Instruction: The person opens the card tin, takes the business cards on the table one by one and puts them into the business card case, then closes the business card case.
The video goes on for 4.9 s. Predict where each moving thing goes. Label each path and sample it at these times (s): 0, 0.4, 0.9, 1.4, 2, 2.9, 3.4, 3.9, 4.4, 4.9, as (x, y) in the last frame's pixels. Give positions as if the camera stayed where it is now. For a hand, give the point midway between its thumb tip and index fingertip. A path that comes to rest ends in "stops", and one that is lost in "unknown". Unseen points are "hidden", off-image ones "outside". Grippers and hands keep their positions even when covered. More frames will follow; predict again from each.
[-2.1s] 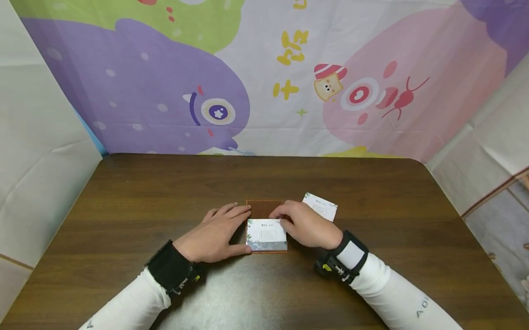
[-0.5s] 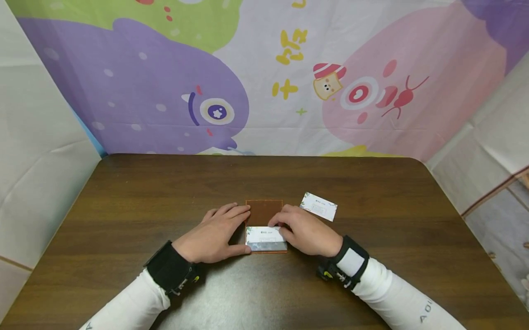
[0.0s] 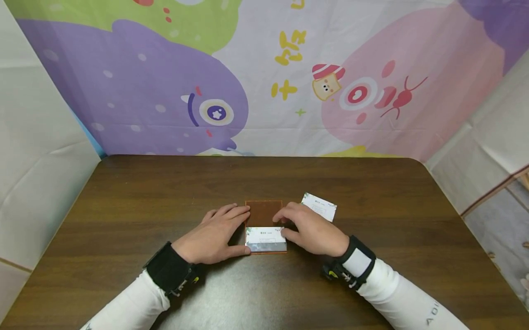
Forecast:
white floral business card: (319, 206) (319, 206) (319, 206) (317, 206) (319, 206) (320, 206) (318, 208) (314, 207) (307, 204) (296, 203)
right hand: (274, 224) (288, 215) (303, 206) (311, 204) (320, 206) (323, 209) (324, 204) (323, 198) (317, 195) (307, 193)

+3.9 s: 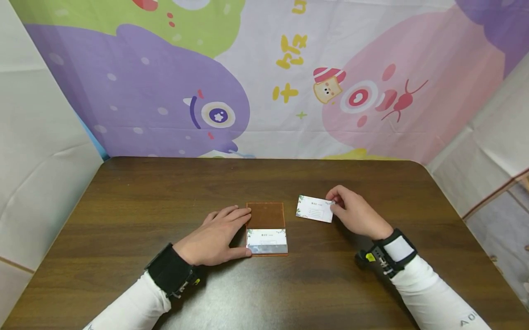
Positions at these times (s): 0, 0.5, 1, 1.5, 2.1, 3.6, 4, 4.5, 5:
white floral business card: (315, 209) (308, 205) (297, 205) (286, 207) (274, 212) (267, 226) (267, 229) (266, 234) (267, 236)
right hand: (324, 201) (318, 197) (308, 195) (297, 197) (285, 200) (276, 212) (277, 217) (277, 221) (276, 224)

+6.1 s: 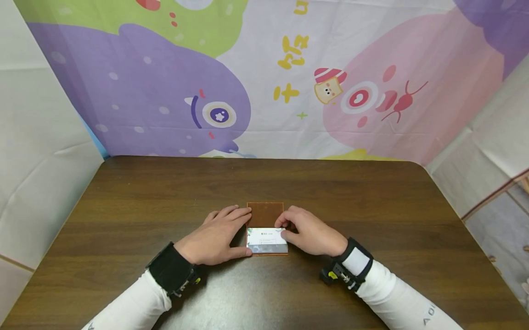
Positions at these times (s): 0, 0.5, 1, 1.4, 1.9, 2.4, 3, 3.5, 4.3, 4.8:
right hand: (276, 227) (279, 228) (282, 233) (282, 236) (281, 236) (282, 237) (282, 237) (282, 235) (285, 227) (283, 227)

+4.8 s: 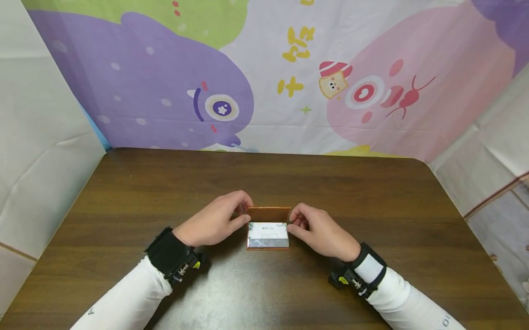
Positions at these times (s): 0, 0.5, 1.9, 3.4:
left hand: (249, 211) (250, 216) (253, 230) (254, 232)

